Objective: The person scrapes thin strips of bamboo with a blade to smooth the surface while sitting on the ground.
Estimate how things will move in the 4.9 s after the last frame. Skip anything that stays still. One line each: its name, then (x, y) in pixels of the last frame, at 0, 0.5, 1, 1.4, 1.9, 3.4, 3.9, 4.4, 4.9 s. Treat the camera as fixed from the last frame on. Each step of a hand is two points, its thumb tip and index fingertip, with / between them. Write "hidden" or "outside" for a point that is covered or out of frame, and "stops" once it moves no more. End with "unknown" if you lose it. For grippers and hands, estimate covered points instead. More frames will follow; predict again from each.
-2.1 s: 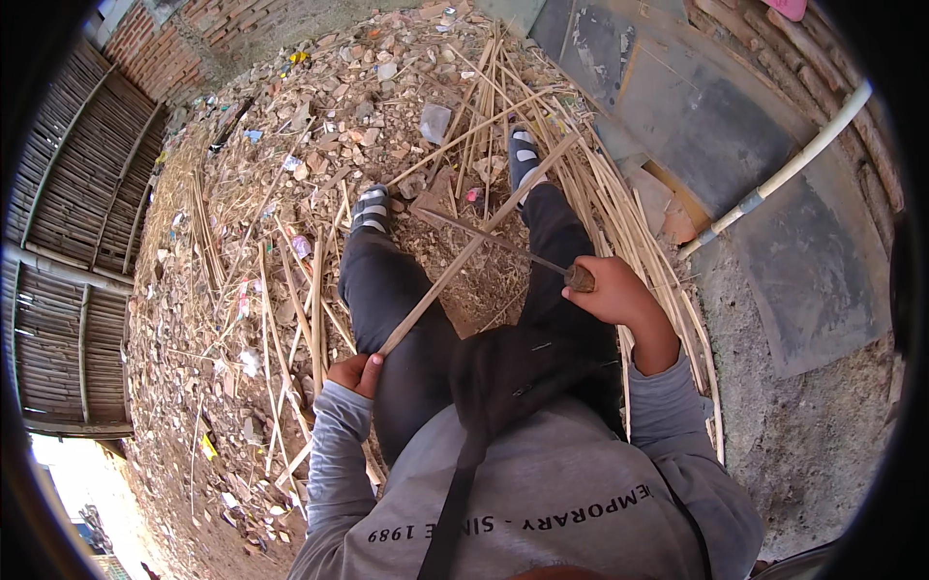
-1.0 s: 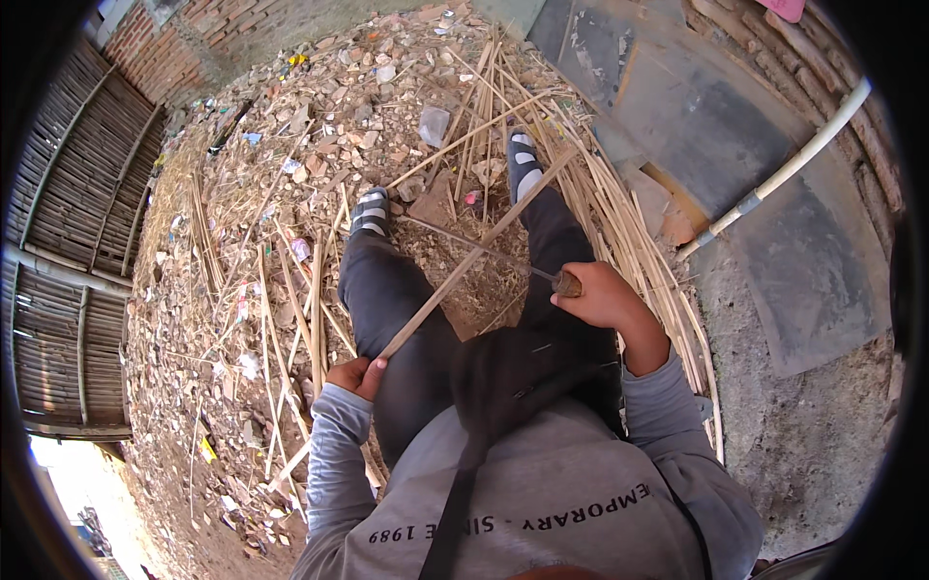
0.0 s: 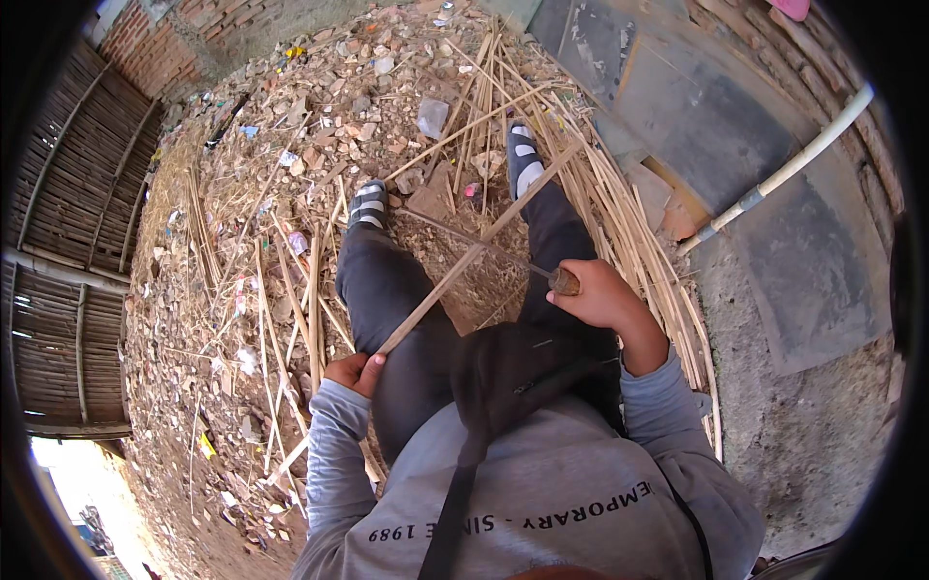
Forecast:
long knife with wooden handle: (493, 248) (492, 252) (471, 276) (468, 275) (468, 275) (466, 273) (466, 274) (462, 284) (482, 270)
right hand: (551, 299)/(563, 287) (551, 300)/(564, 287) (538, 315)/(555, 300) (531, 319)/(545, 305) (528, 321)/(545, 308) (525, 323)/(538, 304) (524, 320)/(538, 305) (532, 315)/(542, 301) (551, 310)/(562, 298)

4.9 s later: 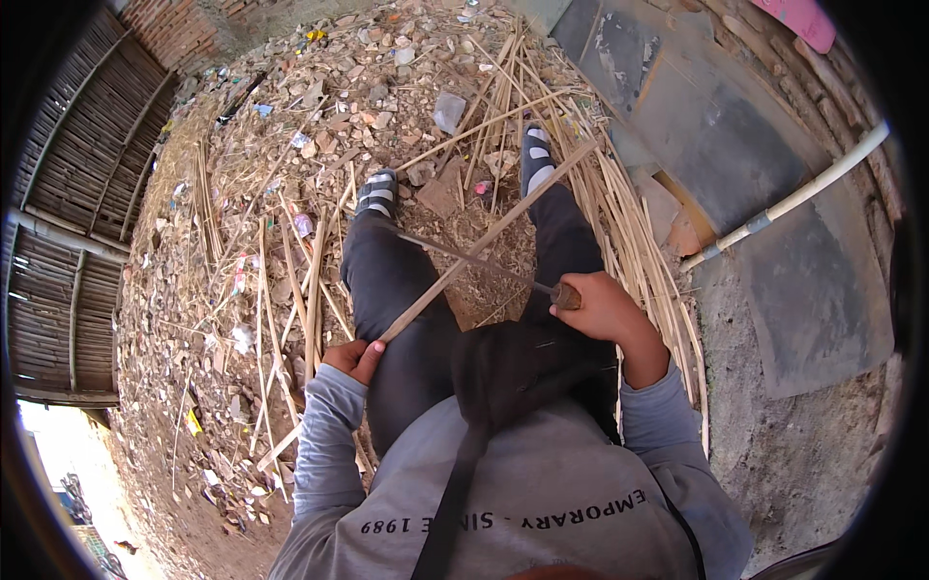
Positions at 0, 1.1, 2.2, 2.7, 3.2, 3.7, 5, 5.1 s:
long knife with wooden handle: (489, 267) (487, 296) (497, 257) (473, 253) (481, 232) (445, 268) (482, 227) (522, 205)
left hand: (382, 344)/(370, 364) (378, 340)/(371, 363) (376, 341)/(370, 364) (377, 356)/(369, 371) (371, 372)/(360, 390) (376, 361)/(358, 380) (379, 350)/(367, 368) (381, 352)/(367, 370)
right hand: (554, 313)/(566, 301) (556, 330)/(569, 315) (559, 306)/(573, 295) (544, 290)/(551, 274) (549, 282)/(557, 268) (520, 298)/(529, 283) (546, 269)/(560, 259) (555, 255)/(564, 248)

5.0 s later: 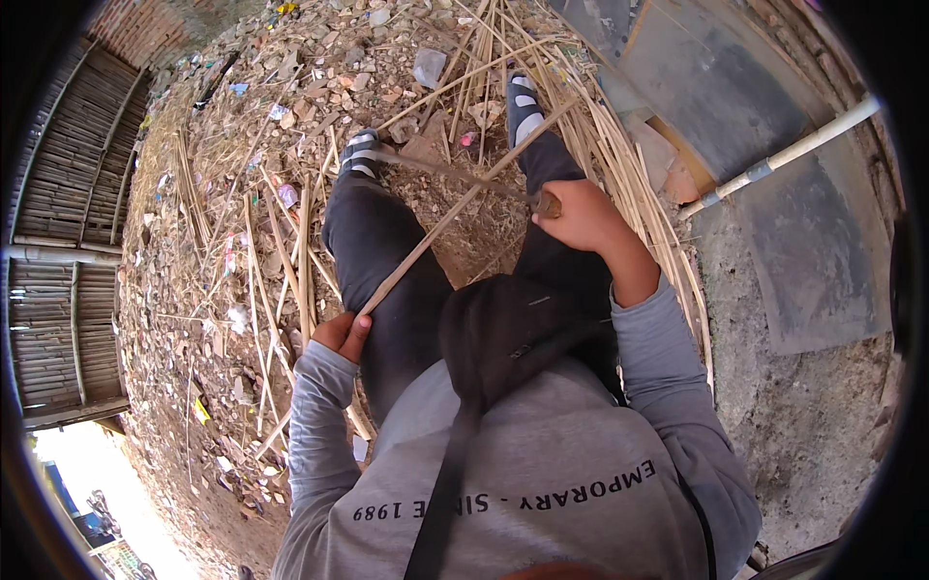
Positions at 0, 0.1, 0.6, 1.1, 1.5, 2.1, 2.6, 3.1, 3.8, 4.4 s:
long thin bamboo strip: (415, 252) (416, 256) (418, 256) (419, 254) (415, 261) (409, 270) (417, 260) (413, 267) (410, 275) (416, 263)
long knife with wooden handle: (467, 178) (509, 153) (486, 165) (463, 188) (489, 171) (464, 193) (494, 157) (512, 153) (459, 200) (490, 152)

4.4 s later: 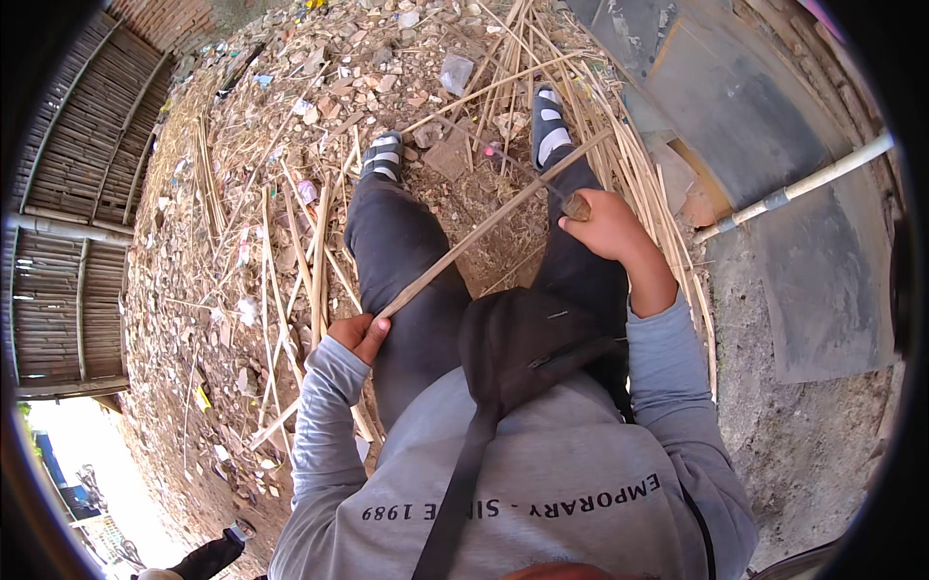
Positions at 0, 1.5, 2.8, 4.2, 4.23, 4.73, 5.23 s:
long knife with wooden handle: (515, 164) (503, 178) (531, 169) (486, 185) (477, 197) (518, 158) (507, 191)
left hand: (389, 319)/(370, 347) (382, 321)/(364, 343) (392, 316)/(376, 327) (381, 317)/(369, 335) (381, 317)/(368, 336) (373, 330)/(356, 339) (358, 352)/(348, 367)
right hand: (564, 218)/(573, 210) (550, 233)/(564, 223) (559, 220)/(574, 210) (545, 239)/(552, 227) (542, 245)/(548, 232) (570, 225)/(579, 209) (566, 235)/(578, 224)

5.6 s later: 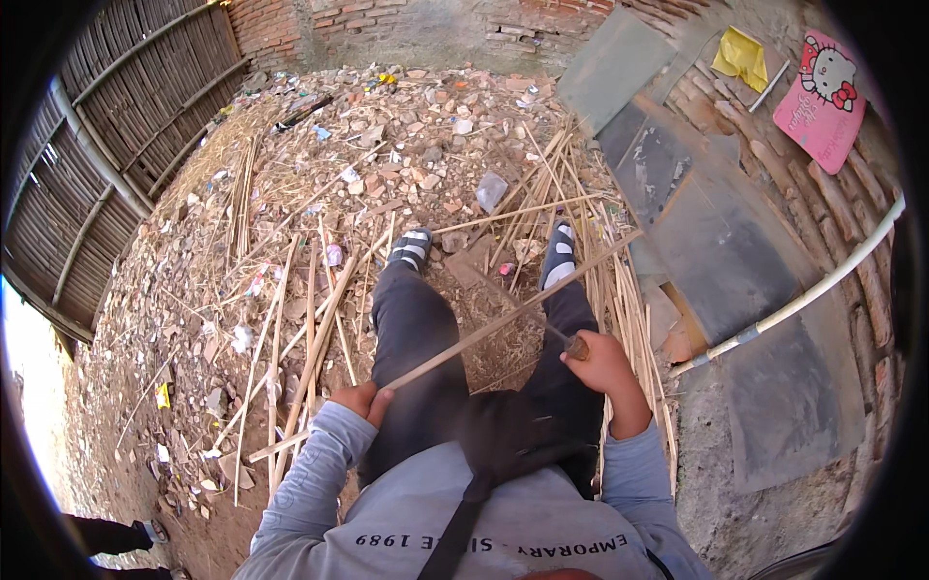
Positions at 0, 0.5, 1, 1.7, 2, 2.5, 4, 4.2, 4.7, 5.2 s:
long thin bamboo strip: (451, 351) (459, 349) (459, 345) (463, 334) (459, 340) (455, 340) (463, 349) (461, 349) (452, 354) (459, 357)
long knife with wooden handle: (534, 315) (566, 287) (549, 281) (522, 283) (482, 317) (493, 316) (488, 318) (551, 287) (520, 298) (508, 322)
left hand: (391, 391)/(371, 402) (393, 390)/(373, 400) (385, 388)/(368, 400) (382, 382)/(374, 398) (378, 385)/(369, 398) (375, 391)/(355, 400) (384, 390)/(364, 394) (385, 388)/(366, 393) (382, 387)/(363, 392) (369, 382)/(355, 395)
right hand: (567, 353)/(578, 347) (572, 343)/(583, 334) (577, 338)/(587, 337) (559, 346)/(568, 342) (542, 360)/(547, 353) (549, 363)/(556, 354) (544, 361)/(556, 352) (567, 343)/(578, 335) (558, 356)/(569, 348) (560, 371)/(572, 361)

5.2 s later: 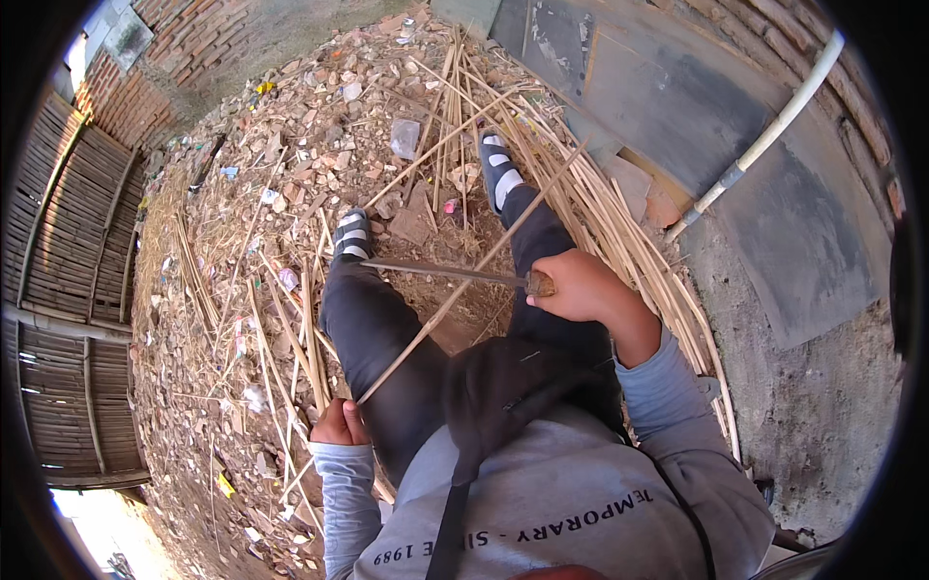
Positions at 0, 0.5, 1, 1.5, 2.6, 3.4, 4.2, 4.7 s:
long knife with wooden handle: (457, 273) (464, 253) (477, 235) (490, 203) (478, 227) (464, 238) (494, 197) (466, 233)
right hand: (534, 301)/(544, 283) (531, 285)/(537, 265) (531, 279)/(542, 267) (544, 257)/(552, 244) (534, 273)/(547, 260) (527, 280)/(537, 264) (542, 256)/(554, 240) (528, 276)/(538, 260)

